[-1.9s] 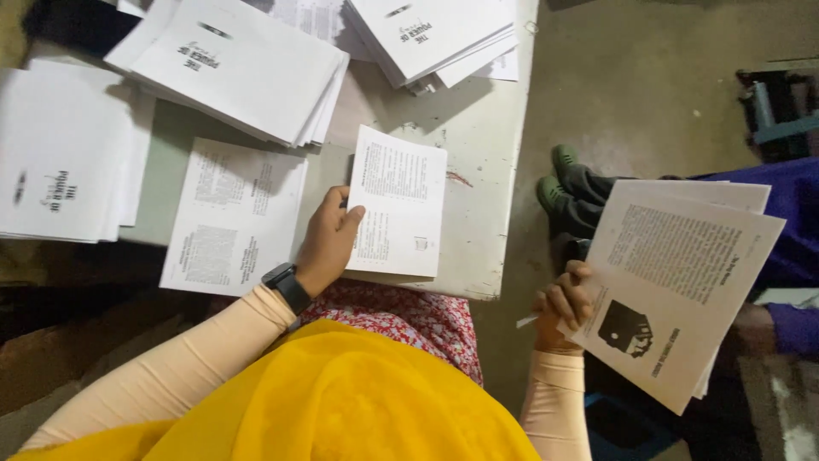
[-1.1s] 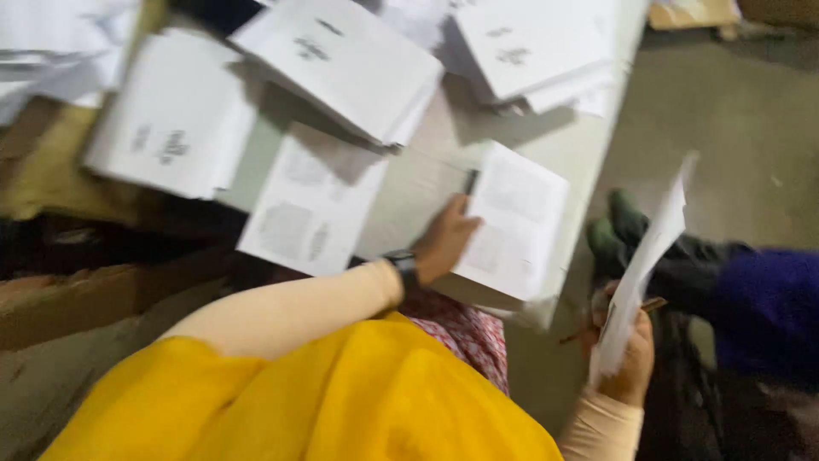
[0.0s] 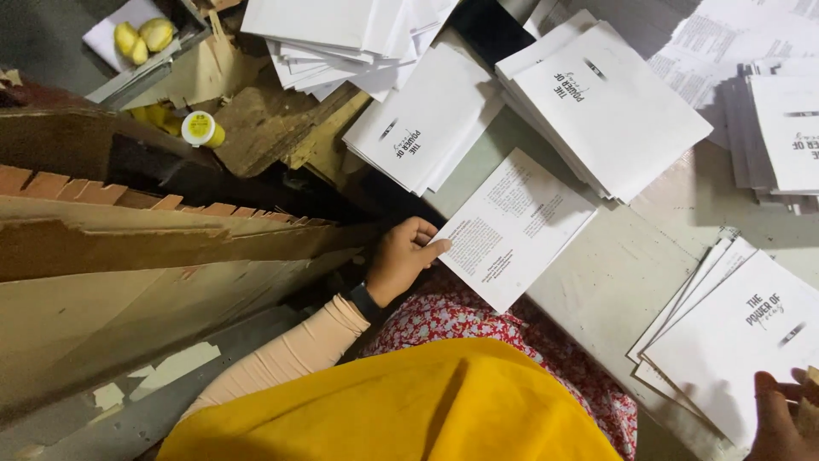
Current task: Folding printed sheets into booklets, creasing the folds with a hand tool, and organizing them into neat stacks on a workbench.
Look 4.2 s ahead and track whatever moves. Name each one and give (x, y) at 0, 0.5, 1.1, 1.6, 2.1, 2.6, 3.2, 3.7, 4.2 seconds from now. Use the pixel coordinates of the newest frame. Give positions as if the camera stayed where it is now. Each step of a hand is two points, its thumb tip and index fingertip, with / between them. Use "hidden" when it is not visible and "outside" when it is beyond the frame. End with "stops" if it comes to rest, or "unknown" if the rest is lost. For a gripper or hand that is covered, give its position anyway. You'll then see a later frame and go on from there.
folded text sheet with bold headings: (514, 229) (512, 230) (534, 255) (609, 291) (671, 302) (666, 296) (670, 301) stops
flat metal creasing tool: (809, 407) (788, 385) (799, 401) (693, 379) (736, 394) (737, 405) (737, 359) (746, 363) (739, 361)
left hand: (447, 242)/(435, 237) (446, 247)/(436, 244) (463, 266)/(456, 260) (547, 323)/(541, 311) (601, 342)/(620, 324) (613, 342)/(609, 334) (609, 345)/(637, 339) (602, 348)/(636, 350) (603, 350)/(637, 349)
right hand: (764, 376)/(787, 374) (742, 372)/(760, 370) (745, 385)/(764, 381) (656, 372)/(655, 358) (678, 381)/(706, 364) (701, 383)/(702, 379) (663, 354)/(713, 348) (666, 356)/(712, 354) (664, 356)/(705, 354)

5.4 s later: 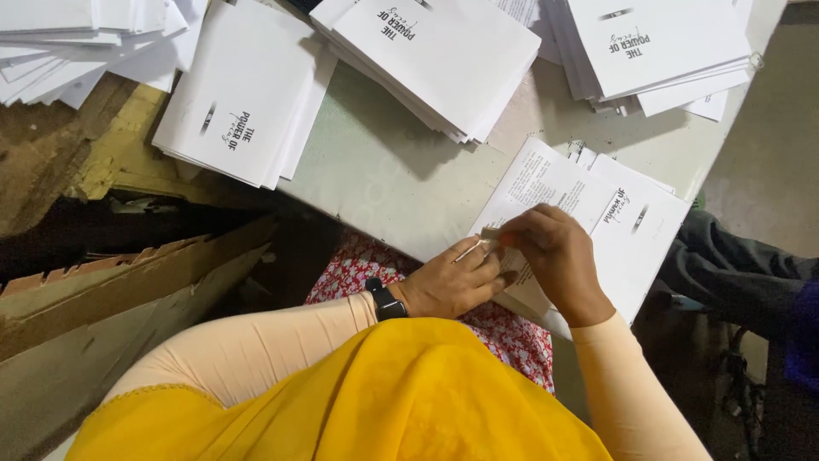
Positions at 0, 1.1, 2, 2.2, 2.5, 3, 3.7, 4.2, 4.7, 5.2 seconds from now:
bunch of folded sheets with title cover: (623, 239) (623, 239) (623, 239) (623, 239) (623, 239) (623, 239) (623, 239) (632, 246) (638, 264) (719, 299)
folded text sheet with bold headings: (537, 211) (542, 210) (537, 221) (533, 228) (532, 222) (527, 237) (554, 241) (590, 289) (591, 248) (551, 236)
flat metal creasing tool: (496, 237) (505, 202) (494, 275) (486, 286) (495, 261) (531, 148) (668, 278) (675, 297) (663, 307) (777, 352)
left hand: (499, 293)/(501, 280) (494, 295)/(491, 283) (496, 228)/(518, 184) (475, 256)/(522, 184) (471, 259)/(510, 188) (475, 258)/(455, 242) (508, 256)/(514, 186) (546, 289)/(536, 230) (569, 254)/(555, 243) (529, 236)/(528, 211)
right hand: (509, 233)/(501, 231) (514, 197)/(513, 202) (467, 268)/(463, 271) (447, 294)/(447, 288) (506, 264)/(498, 264) (533, 149)/(541, 149) (644, 269)/(656, 277) (638, 283)/(650, 287) (656, 282)/(667, 288) (723, 330)/(745, 334)

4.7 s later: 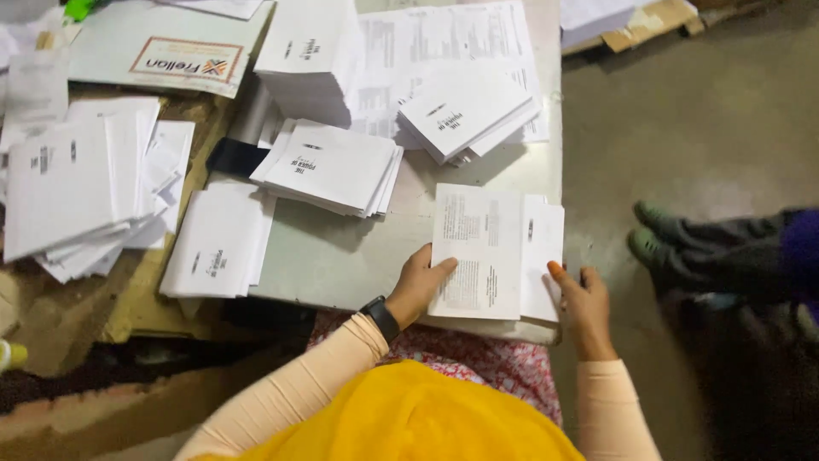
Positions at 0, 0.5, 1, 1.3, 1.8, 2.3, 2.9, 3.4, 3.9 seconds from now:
bunch of folded sheets with title cover: (537, 256) (599, 255) (470, 262) (488, 236) (472, 243) (477, 239) (460, 246) (461, 242) (468, 241)
folded text sheet with bold headings: (476, 252) (451, 256) hidden hidden hidden hidden hidden hidden hidden
flat metal creasing tool: (575, 282) (663, 277) (528, 266) (546, 257) (530, 244) (510, 265) (522, 233) (536, 235) (489, 274)
left hand: (460, 261)/(454, 260) (431, 262)/(429, 247) (437, 260)/(434, 255) (429, 245)/(435, 223) (426, 242)/(417, 228) (433, 243)/(419, 239) (418, 255)/(410, 251) (402, 248)/(388, 238) (412, 259)/(409, 252)
right hand: (548, 261)/(578, 268) (619, 278)/(636, 274) (489, 273)/(519, 266) (512, 259)/(539, 271) (491, 258)/(515, 250) (486, 258)/(507, 237) (502, 246)/(511, 226) (493, 253)/(516, 259) (473, 260)/(487, 249)

